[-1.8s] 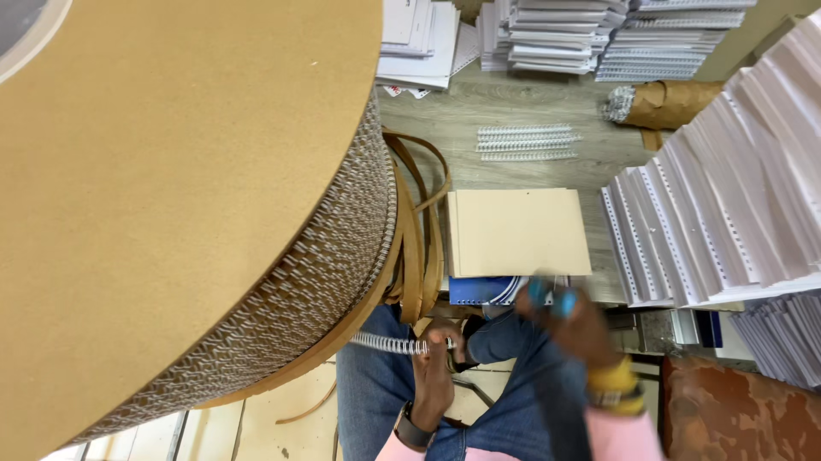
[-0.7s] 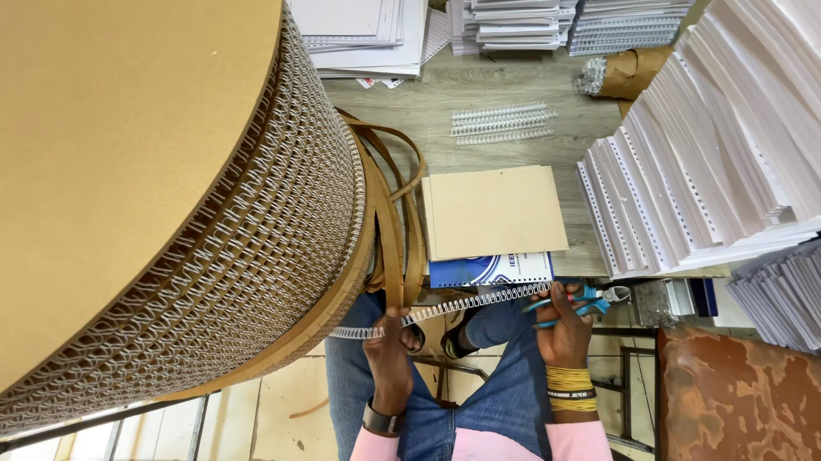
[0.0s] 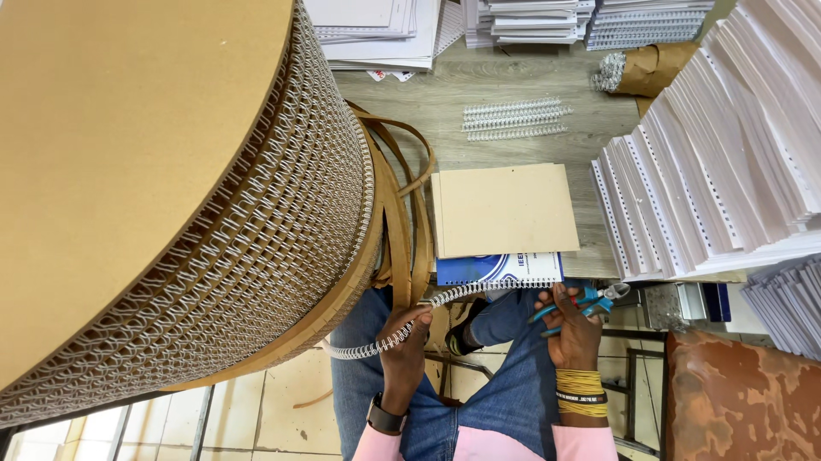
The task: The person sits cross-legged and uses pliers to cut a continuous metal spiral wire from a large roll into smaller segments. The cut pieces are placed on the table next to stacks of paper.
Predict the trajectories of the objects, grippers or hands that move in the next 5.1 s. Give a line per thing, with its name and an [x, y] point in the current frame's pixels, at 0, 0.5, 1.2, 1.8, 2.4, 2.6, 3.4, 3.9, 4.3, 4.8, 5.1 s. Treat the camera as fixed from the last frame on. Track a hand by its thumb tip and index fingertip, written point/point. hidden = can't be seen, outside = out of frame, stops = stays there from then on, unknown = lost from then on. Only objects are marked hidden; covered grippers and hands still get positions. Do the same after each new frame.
blue-handled cutting pliers: [591, 300] [587, 300] [469, 337] [462, 322] [460, 324] [487, 317] [561, 189] [521, 128] [507, 340] [580, 304] [574, 301]
continuous spiral wire strand: [417, 320] [414, 302] [408, 289] [405, 291] [403, 298] [402, 300] [400, 300] [390, 316] [402, 338] [426, 310] [419, 303]
cut spiral wire segment: hidden hidden hidden hidden [512, 284] [512, 284] [537, 181] [502, 134] [513, 136] stops
left hand: [429, 323]/[433, 315] [432, 284]/[427, 312] [444, 288]/[455, 279] [446, 289]/[456, 282] [462, 294]/[461, 285] [461, 297]/[463, 285] [457, 291]/[459, 292] [442, 310]/[460, 328] [445, 338]/[480, 310] [391, 318]/[414, 314] [419, 319]/[423, 307]
right hand: [558, 294]/[568, 299] [554, 291]/[562, 296] [468, 362]/[468, 350] [458, 344]/[466, 333] [447, 340]/[455, 350] [469, 325]/[473, 328] [552, 193]/[554, 171] [543, 152]/[541, 152] [470, 357]/[472, 339] [560, 295]/[556, 305] [556, 290]/[550, 296]

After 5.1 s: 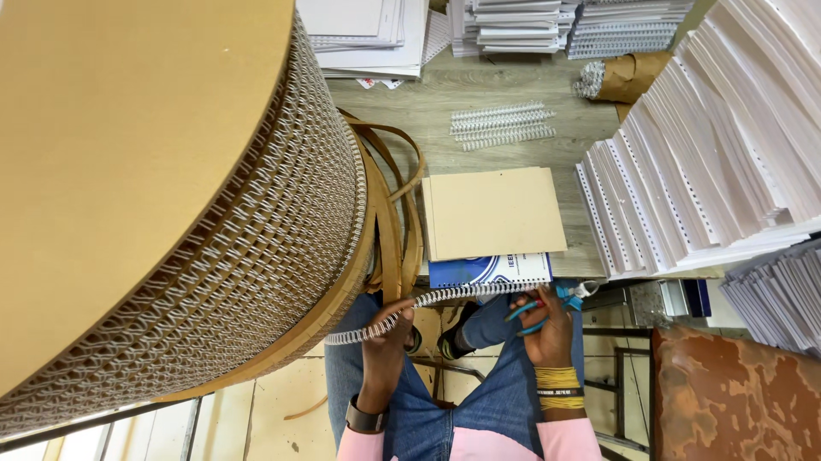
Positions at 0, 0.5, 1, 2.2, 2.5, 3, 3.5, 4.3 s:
blue-handled cutting pliers: [562, 301] [557, 304] [449, 330] [504, 310] [572, 268] [494, 134] [503, 319] [567, 308]
continuous spiral wire strand: [410, 306] [398, 297] [391, 294] [391, 305] [392, 303] [392, 310] [387, 356] [410, 314]
cut spiral wire segment: hidden hidden hidden [497, 290] [565, 240] [500, 147] stops
left hand: [411, 321]/[414, 310] [426, 298]/[433, 296] [432, 294]/[442, 291] [447, 311]/[444, 304] [452, 299]/[449, 293] [450, 304]/[452, 306] [418, 348]/[445, 309] [428, 323]/[425, 309]
right hand: [544, 291]/[538, 297] [540, 295]/[536, 301] [452, 359]/[449, 342] [488, 295]/[483, 309] [524, 249]/[529, 262] [507, 149]/[506, 129] [477, 349]/[473, 331] [546, 299]/[557, 300]

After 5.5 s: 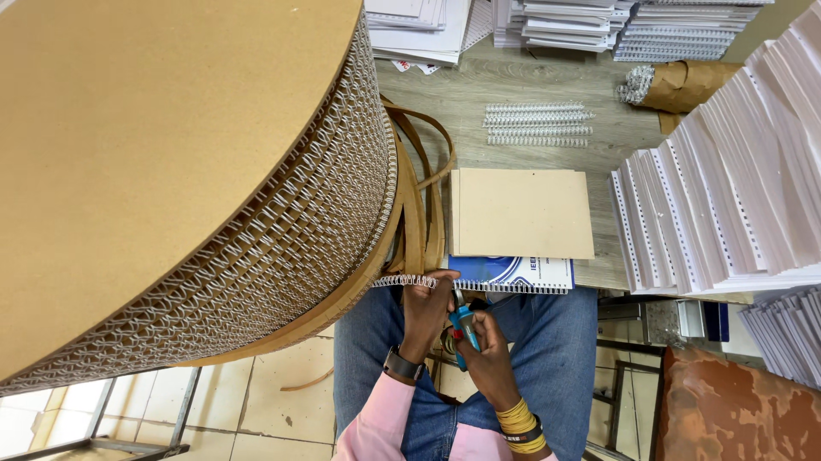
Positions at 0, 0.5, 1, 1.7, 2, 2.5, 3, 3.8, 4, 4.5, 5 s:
blue-handled cutting pliers: [463, 323] [462, 323] [520, 306] [538, 155] [547, 144] [529, 350] [578, 306] [537, 322] [469, 335] [463, 326] [460, 327]
continuous spiral wire strand: [410, 280] [411, 287] [408, 292] [413, 293] [404, 303] [413, 341] [425, 305] [409, 284] [410, 281] [409, 284] [411, 287]
cut spiral wire segment: hidden [521, 288] [518, 286] [530, 163] [534, 141] stops
left hand: [449, 286]/[463, 286] [469, 291]/[467, 286] [466, 293]/[470, 285] [469, 291]/[472, 285] [445, 301]/[463, 328] [489, 336]/[503, 332] [439, 312]/[439, 299] [450, 289]/[460, 289] [453, 289]/[466, 292] [450, 291]/[463, 292] [469, 294]/[465, 285]
right hand: [459, 345]/[462, 329] [447, 336]/[460, 349] [513, 289]/[505, 298] [561, 172]/[550, 164] [555, 161]/[553, 159] [500, 352]/[500, 348] [563, 297]/[554, 304] [519, 330]/[519, 313] [464, 359]/[467, 343] [455, 342]/[459, 330] [444, 336]/[449, 350]

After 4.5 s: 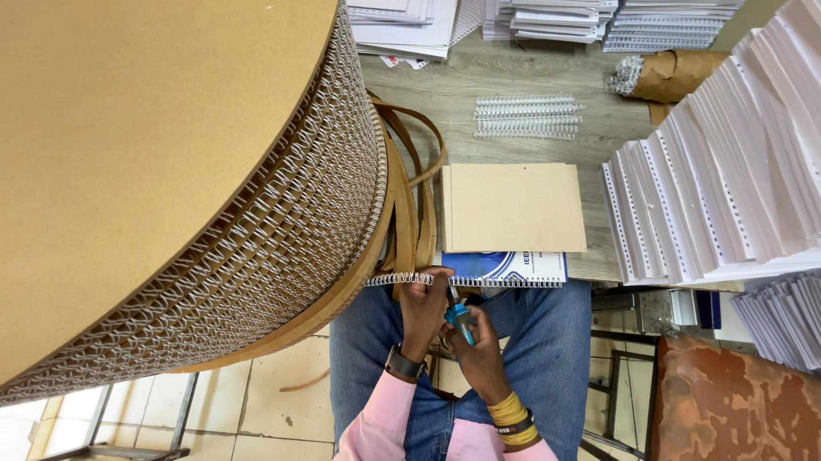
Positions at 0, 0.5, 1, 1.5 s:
blue-handled cutting pliers: [458, 318] [455, 320] [520, 306] [549, 144]
cut spiral wire segment: hidden [515, 279] [511, 286] [533, 146]
left hand: [444, 283]/[457, 284] [464, 286]/[459, 277] [460, 287]/[458, 283] [454, 287]/[465, 296]
right hand: [450, 334]/[455, 322] [440, 329]/[445, 342] [507, 293]/[499, 298] [554, 158]/[549, 157]

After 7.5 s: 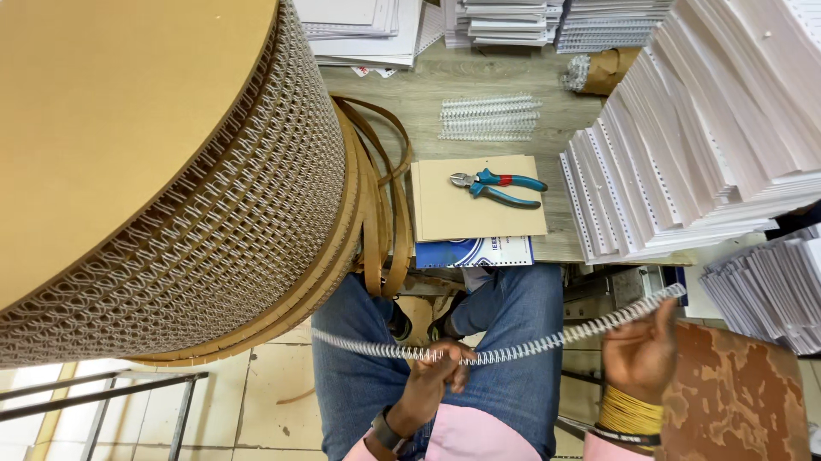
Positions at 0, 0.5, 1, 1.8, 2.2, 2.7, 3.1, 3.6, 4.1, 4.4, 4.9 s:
blue-handled cutting pliers: [491, 186] [491, 186] [491, 186] [491, 186] [491, 186] [491, 186] [491, 186] [487, 183] [452, 296] [441, 306] [441, 305]
continuous spiral wire strand: [488, 357] [579, 407] [465, 449] [412, 319] [407, 289] [408, 292] [399, 286] [391, 284] [390, 277] stops
right hand: [677, 312]/[662, 317] [593, 287]/[585, 297] [606, 299]/[594, 306] [523, 285]/[520, 290] [520, 285]/[517, 291] [529, 280]/[526, 284] [528, 280]/[526, 283] [503, 223]/[509, 203] [459, 316]/[458, 310] [445, 333]/[447, 330] [444, 331]/[447, 329]

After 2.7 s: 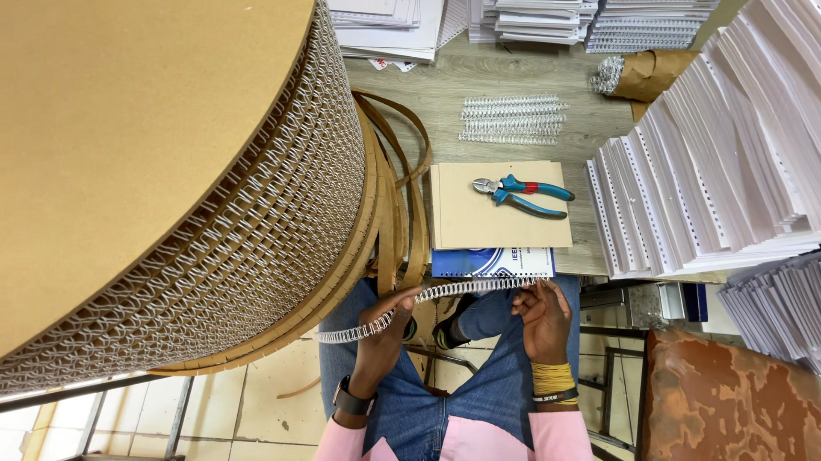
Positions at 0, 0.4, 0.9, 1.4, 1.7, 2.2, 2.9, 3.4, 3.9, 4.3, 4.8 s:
blue-handled cutting pliers: [516, 191] [516, 191] [510, 191] [469, 310] [454, 318] [454, 316] [449, 314] [517, 294] [580, 290] [498, 146] [504, 293]
continuous spiral wire strand: [417, 298] [408, 291] [399, 289] [399, 282] [397, 281] [398, 281] [392, 291] [391, 290] [389, 291] [389, 296] [393, 322]
cut spiral wire segment: hidden hidden hidden hidden hidden hidden [505, 279] [504, 276] [587, 264] [509, 144] [507, 147]
left hand: [414, 309]/[424, 295] [421, 288]/[426, 282] [436, 283]/[445, 274] [436, 278]/[450, 273] [436, 279]/[451, 275] [435, 279]/[450, 275] [454, 284]/[454, 276] [452, 287]/[456, 280] [446, 285]/[451, 278] [441, 277]/[453, 283] [427, 307]/[464, 304]
right hand: [543, 289]/[539, 292] [541, 288]/[538, 291] [521, 230]/[527, 210] [471, 326]/[469, 320] [454, 342]/[456, 339] [453, 339]/[456, 338] [434, 327]/[444, 339] [512, 278]/[504, 284] [565, 275]/[553, 274] [532, 163]/[524, 153] [488, 310]/[488, 310]

